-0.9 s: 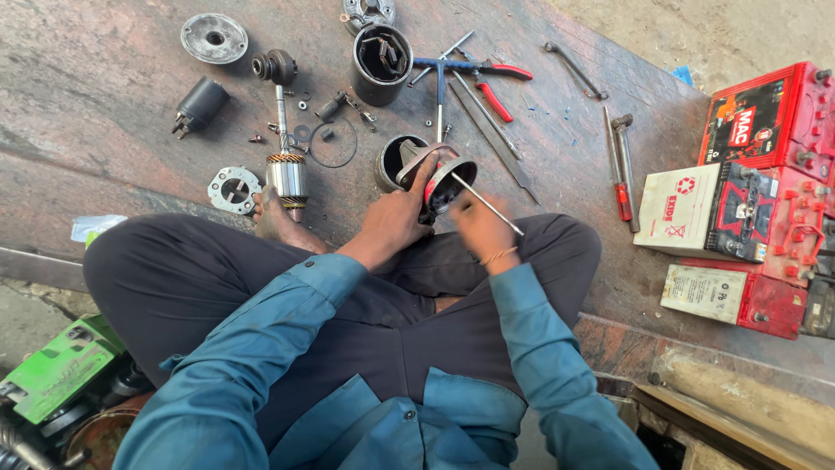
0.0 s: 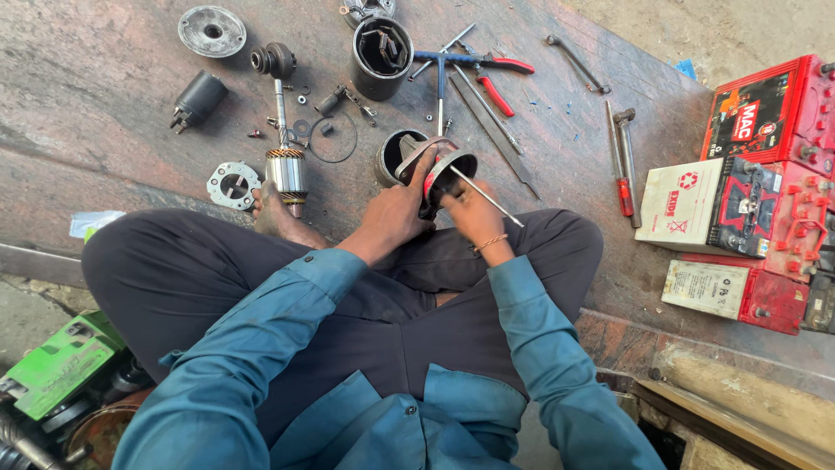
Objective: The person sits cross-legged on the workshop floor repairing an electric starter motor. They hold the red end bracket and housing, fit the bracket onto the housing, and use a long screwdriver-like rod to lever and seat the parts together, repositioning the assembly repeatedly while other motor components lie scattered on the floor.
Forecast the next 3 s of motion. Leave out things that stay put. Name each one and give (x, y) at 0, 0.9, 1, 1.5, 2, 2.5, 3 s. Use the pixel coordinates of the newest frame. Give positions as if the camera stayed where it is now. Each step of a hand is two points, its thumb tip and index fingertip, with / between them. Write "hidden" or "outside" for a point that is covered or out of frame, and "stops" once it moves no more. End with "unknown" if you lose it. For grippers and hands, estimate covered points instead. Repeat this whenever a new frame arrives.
left hand: (429, 228)/(425, 144) (432, 228)/(421, 143) (432, 229)/(421, 145) (428, 228)/(421, 146) (434, 227)/(418, 141) (425, 226)/(431, 141) (420, 209)/(427, 142)

